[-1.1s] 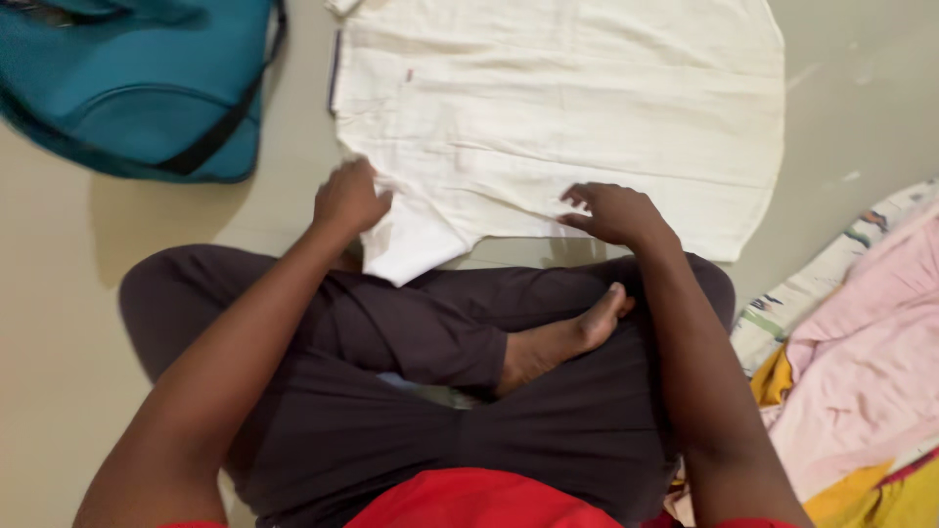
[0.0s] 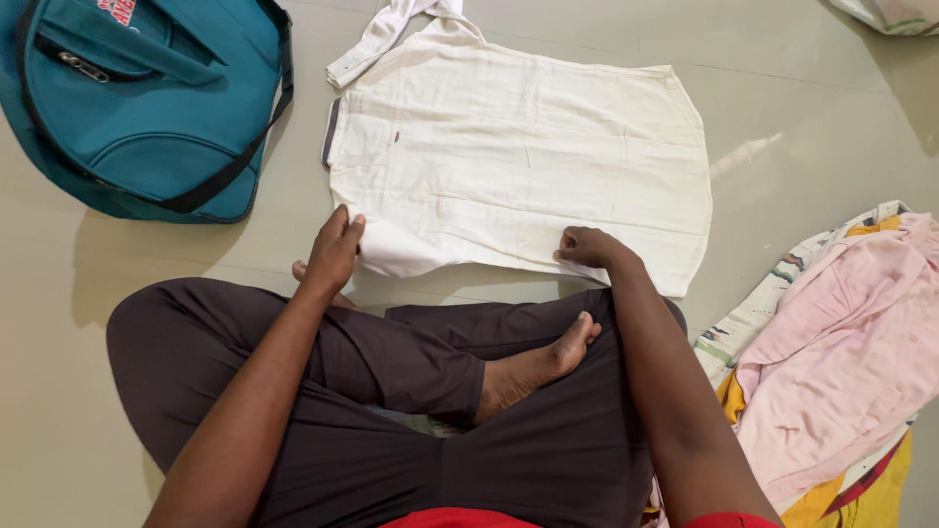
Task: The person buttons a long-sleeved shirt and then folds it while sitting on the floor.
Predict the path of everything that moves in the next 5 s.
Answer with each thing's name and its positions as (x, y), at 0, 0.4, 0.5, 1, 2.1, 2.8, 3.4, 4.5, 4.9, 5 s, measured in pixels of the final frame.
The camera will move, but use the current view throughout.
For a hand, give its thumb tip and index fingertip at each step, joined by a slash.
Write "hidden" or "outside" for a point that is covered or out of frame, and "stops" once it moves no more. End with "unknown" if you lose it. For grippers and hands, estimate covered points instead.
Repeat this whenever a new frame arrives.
left hand: (360, 221)/(353, 234) (359, 216)/(354, 214) (366, 211)/(353, 210) (365, 286)/(333, 265) (365, 275)/(348, 277) (320, 235)/(307, 232) (334, 234)/(319, 218) (368, 207)/(320, 205) (366, 208)/(341, 210) (367, 208)/(328, 201)
right hand: (557, 257)/(568, 252) (557, 260)/(568, 254) (556, 259)/(567, 253) (555, 260)/(567, 251) (556, 256)/(567, 250) (556, 254)/(566, 249) (557, 252)/(570, 247) (516, 281)/(517, 255) (531, 281)/(513, 261) (549, 268)/(531, 237)

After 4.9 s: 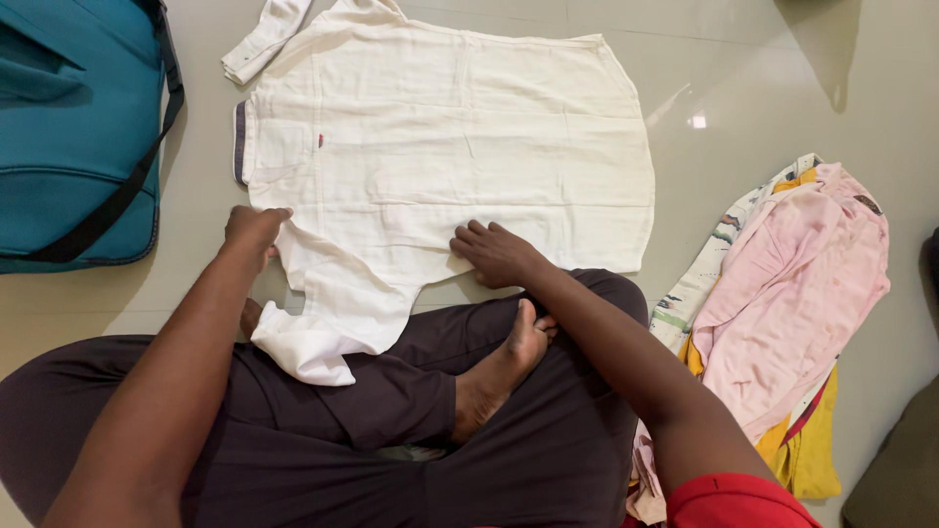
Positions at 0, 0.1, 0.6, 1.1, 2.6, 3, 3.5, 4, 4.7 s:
left hand: (289, 212)/(258, 216) (290, 212)/(242, 208) (277, 227)/(268, 198) (249, 237)/(266, 222) (258, 238)/(266, 225) stops
right hand: (484, 273)/(463, 253) (501, 256)/(478, 225) (597, 247)/(595, 238) (609, 264)/(607, 258) (412, 288)/(396, 229) (415, 298)/(388, 261) (468, 207)/(464, 210) stops

